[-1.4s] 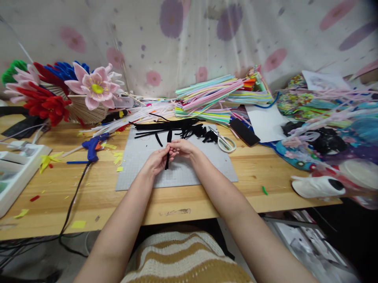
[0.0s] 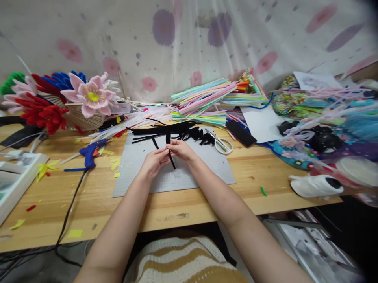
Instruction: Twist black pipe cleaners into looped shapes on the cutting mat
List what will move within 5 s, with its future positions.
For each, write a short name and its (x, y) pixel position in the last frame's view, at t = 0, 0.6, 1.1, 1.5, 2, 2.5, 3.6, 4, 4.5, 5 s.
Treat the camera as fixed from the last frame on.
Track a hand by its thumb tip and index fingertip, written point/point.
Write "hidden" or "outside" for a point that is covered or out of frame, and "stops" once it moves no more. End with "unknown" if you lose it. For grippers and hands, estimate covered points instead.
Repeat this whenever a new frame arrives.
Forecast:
left hand: (171, 150)/(171, 150) (165, 149)/(165, 150) (166, 148)/(161, 149) (169, 151)/(160, 145) (169, 154)/(158, 146) (169, 156)/(169, 153) (165, 149)/(161, 144) (169, 151)/(166, 148) (168, 154)/(165, 147) (167, 151)/(158, 147)

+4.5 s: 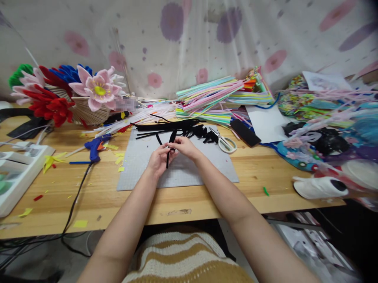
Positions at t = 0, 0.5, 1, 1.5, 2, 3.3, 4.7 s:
left hand: (172, 150)/(169, 144) (171, 147)/(162, 143) (167, 145)/(167, 147) (165, 145)/(166, 146) (169, 146)/(169, 147) (175, 151)/(172, 151) (169, 149)/(170, 149)

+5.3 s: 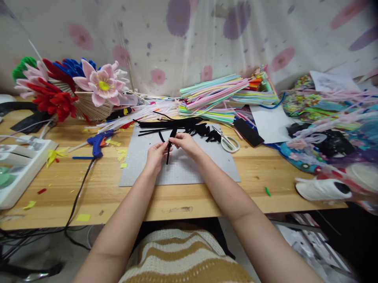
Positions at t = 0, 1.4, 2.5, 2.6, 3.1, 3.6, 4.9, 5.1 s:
left hand: (169, 142)/(167, 144) (176, 149)/(176, 147) (173, 148)/(173, 144) (171, 146)/(170, 143) (174, 144)/(173, 141) (178, 145)/(175, 146) (180, 146)/(178, 151) (178, 151)/(174, 155)
right hand: (167, 139)/(172, 143) (171, 144)/(177, 145) (171, 141)/(176, 143) (170, 139)/(178, 142) (173, 134)/(177, 139) (170, 137)/(178, 141) (171, 143)/(180, 144) (170, 147)/(180, 146)

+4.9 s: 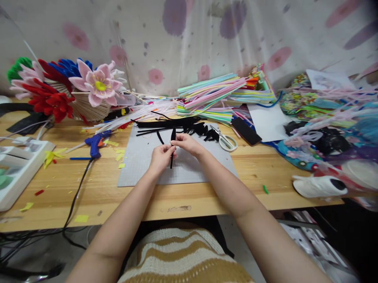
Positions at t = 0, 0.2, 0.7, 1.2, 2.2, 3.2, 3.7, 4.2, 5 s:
right hand: (169, 142)/(178, 144) (168, 146)/(178, 146) (170, 130)/(176, 138) (170, 137)/(175, 140) (168, 132)/(172, 137) (169, 134)/(170, 137) (172, 135)/(172, 136) (167, 136)/(172, 142) (167, 139)/(172, 144)

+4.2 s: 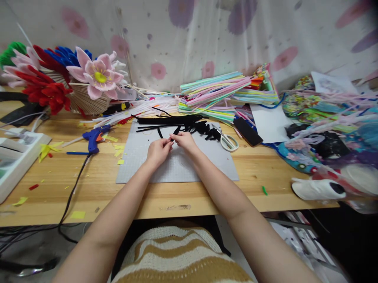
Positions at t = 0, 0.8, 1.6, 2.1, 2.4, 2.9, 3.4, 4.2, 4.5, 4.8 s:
black pipe cleaner loop with stem: (174, 136) (172, 139) (165, 142) (168, 139) (170, 138) (171, 142) (170, 141) (168, 141) stops
left hand: (173, 143)/(173, 148) (176, 143)/(171, 144) (167, 138)/(162, 139) (172, 135)/(170, 140) (166, 131)/(165, 137) (168, 137)/(164, 144) (167, 137)/(162, 143) (168, 138)/(163, 143) (164, 134)/(161, 142) (170, 136)/(165, 140)
right hand: (168, 133)/(173, 140) (168, 136)/(173, 141) (167, 145)/(167, 150) (169, 142)/(169, 147) (175, 141)/(174, 146) (176, 143)/(175, 147) (171, 144)/(171, 148) (167, 138)/(171, 145) (166, 136)/(170, 145) (171, 137)/(172, 143)

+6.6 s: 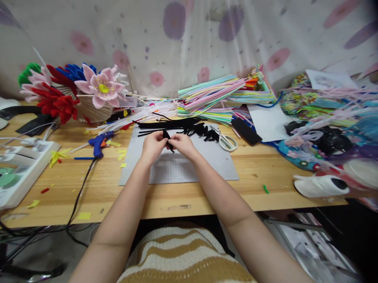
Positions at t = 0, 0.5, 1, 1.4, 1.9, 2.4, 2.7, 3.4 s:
left hand: (167, 140)/(170, 138) (166, 141)/(168, 138) (167, 138)/(167, 135) (165, 139)/(166, 135) (165, 139)/(164, 135) (167, 131)/(162, 131) (169, 134)/(166, 134) (171, 133)/(165, 136)

